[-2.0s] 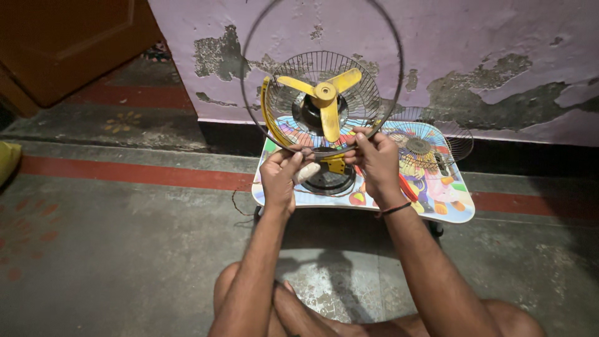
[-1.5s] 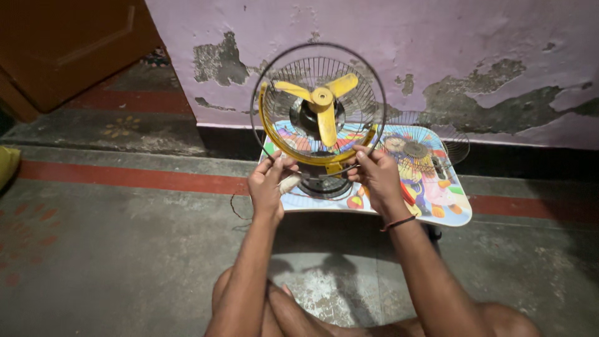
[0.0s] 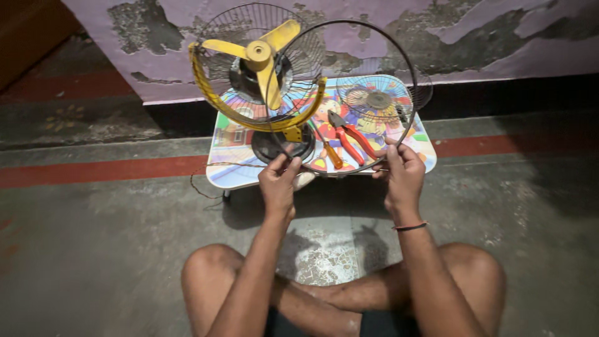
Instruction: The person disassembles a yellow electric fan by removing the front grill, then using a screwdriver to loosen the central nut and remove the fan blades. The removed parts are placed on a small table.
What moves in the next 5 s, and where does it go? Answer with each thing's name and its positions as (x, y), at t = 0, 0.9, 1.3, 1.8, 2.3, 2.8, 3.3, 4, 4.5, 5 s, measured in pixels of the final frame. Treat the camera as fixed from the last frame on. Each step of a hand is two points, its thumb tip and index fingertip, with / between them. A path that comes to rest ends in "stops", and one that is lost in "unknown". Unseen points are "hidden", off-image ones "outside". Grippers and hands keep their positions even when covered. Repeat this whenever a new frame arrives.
black grill rim ring: (342, 97) (396, 93) (385, 88) (379, 80) (378, 84) stops
left hand: (299, 161)/(292, 146) (360, 122)/(338, 109) (353, 108)/(337, 97) (349, 105)/(338, 95) (350, 107)/(338, 95) (352, 113)/(333, 102) (354, 122)/(340, 97) (368, 126)/(374, 115) (368, 123)/(374, 118) (377, 123)/(381, 113)
right hand: (392, 146)/(385, 140) (446, 114)/(441, 113) (428, 104)/(426, 104) (419, 96)/(424, 93) (419, 97)/(424, 92) (421, 102)/(426, 95) (414, 103)/(431, 94) (416, 110)/(428, 102) stops

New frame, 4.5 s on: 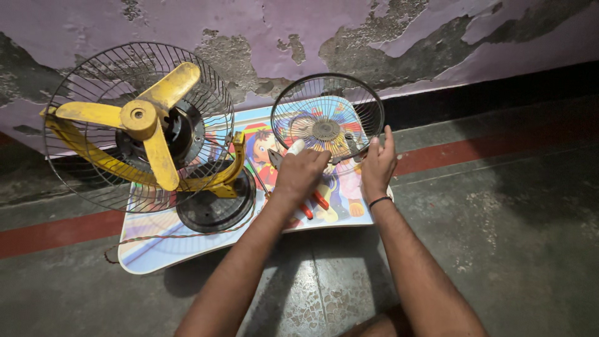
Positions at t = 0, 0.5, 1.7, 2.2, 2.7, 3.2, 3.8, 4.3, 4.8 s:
yellow table fan: (162, 139) (162, 139) (162, 139) (162, 139) (162, 139) (177, 140) (175, 146) (178, 145) (175, 142)
left hand: (319, 164)/(324, 158) (329, 163)/(332, 149) (292, 197)/(289, 175) (196, 206)/(192, 196) (114, 178)/(82, 166) (119, 177)/(106, 153) (132, 186)/(114, 160) (136, 185)/(120, 161) (141, 186)/(131, 169)
right hand: (374, 139)/(386, 125) (374, 141)/(384, 128) (387, 139)/(397, 131) (285, 163)/(292, 140) (201, 137)/(209, 91) (233, 121)/(241, 119) (226, 132)/(229, 129) (227, 139)/(228, 130) (219, 143)/(225, 117)

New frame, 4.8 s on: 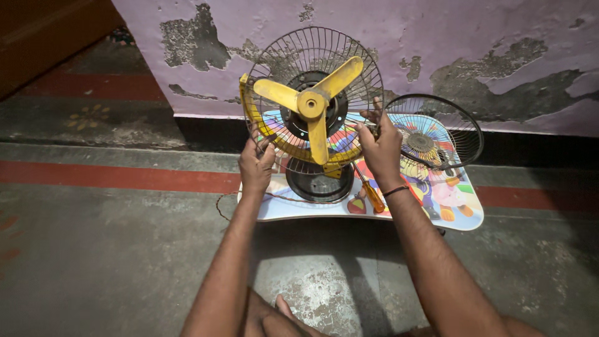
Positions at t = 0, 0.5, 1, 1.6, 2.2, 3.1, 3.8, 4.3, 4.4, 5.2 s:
yellow table fan: (314, 118) (313, 117) (312, 117) (311, 116) (312, 115) (308, 113) (306, 112) (289, 117) (307, 116) (328, 120)
left hand: (271, 148)/(265, 133) (273, 144)/(260, 128) (288, 157)/(266, 124) (289, 168)/(267, 126) (290, 164)/(263, 125) (297, 154)/(264, 121) (270, 143)/(233, 115) (302, 128)/(275, 86) (327, 131)/(294, 88) (325, 124)/(312, 95)
right hand: (359, 125)/(369, 106) (360, 126)/(376, 96) (332, 97)/(358, 33) (314, 83)/(337, 23) (311, 87)/(335, 25) (304, 97)/(318, 33) (315, 60)/(312, 37) unknown

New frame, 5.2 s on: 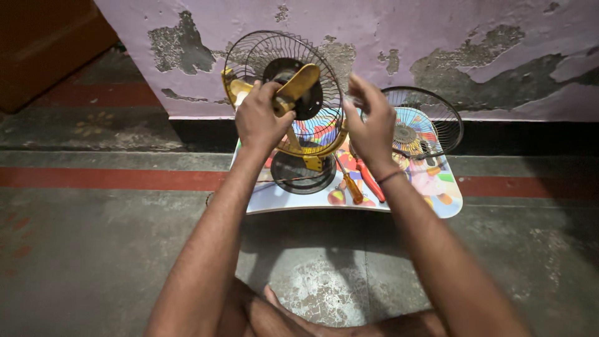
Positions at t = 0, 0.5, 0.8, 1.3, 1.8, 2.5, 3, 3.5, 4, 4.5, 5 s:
orange-handled screwdriver: (349, 182) (346, 178) (360, 155) (359, 89) (342, 110) (322, 127) (328, 122) (345, 120) (316, 141) (319, 141) (323, 139)
left hand: (292, 113)/(278, 87) (292, 112)/(277, 87) (292, 110)/(276, 86) (297, 120)/(276, 86) (282, 122)/(270, 84) (272, 118)/(257, 83) (272, 118)/(263, 86) (274, 124)/(262, 79) (273, 99)/(258, 77) (267, 91)/(269, 93) (264, 92)/(270, 91)
right hand: (347, 104)/(350, 80) (344, 186)/(352, 175) (356, 159)/(360, 154) (346, 103)/(345, 88) (326, 128)/(328, 112) (309, 145)/(314, 121) (316, 141)/(325, 114) (348, 118)/(375, 95) (317, 147)/(333, 137) stops

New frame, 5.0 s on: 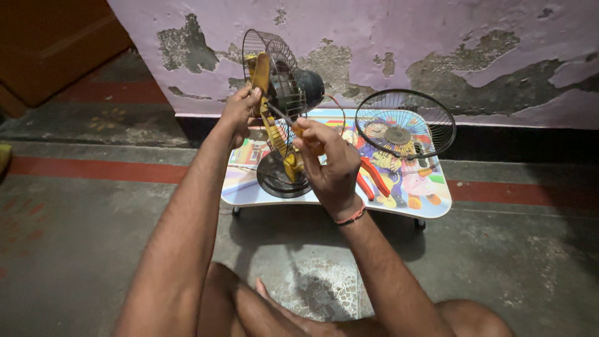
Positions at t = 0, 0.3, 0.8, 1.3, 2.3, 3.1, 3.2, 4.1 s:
orange-handled screwdriver: (297, 128) (296, 127) (292, 125) (288, 121) (286, 115) stops
right hand: (294, 140)/(308, 132) (294, 139)/(309, 130) (288, 139)/(305, 127) (285, 132)/(299, 118) (295, 124)/(295, 110) (305, 131)/(294, 123) (304, 131)/(293, 124) (302, 125)/(299, 110)

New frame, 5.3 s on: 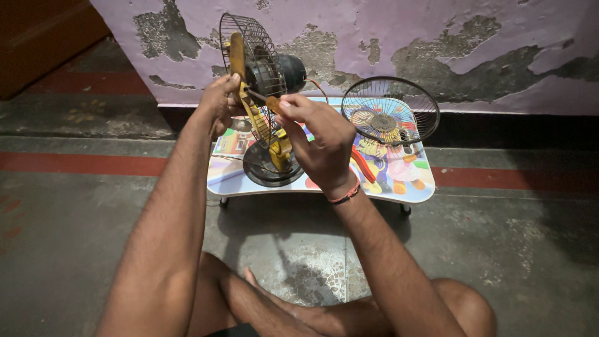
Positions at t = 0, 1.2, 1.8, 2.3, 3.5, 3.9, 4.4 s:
orange-handled screwdriver: (271, 103) (264, 94) (266, 103) (276, 87) (263, 88) (265, 89) (260, 89)
right hand: (278, 117)/(285, 106) (275, 102)/(284, 104) (273, 113)/(277, 115) (286, 85)/(297, 88) (284, 104)/(285, 104) (288, 99)/(289, 98) (286, 101)/(286, 103)

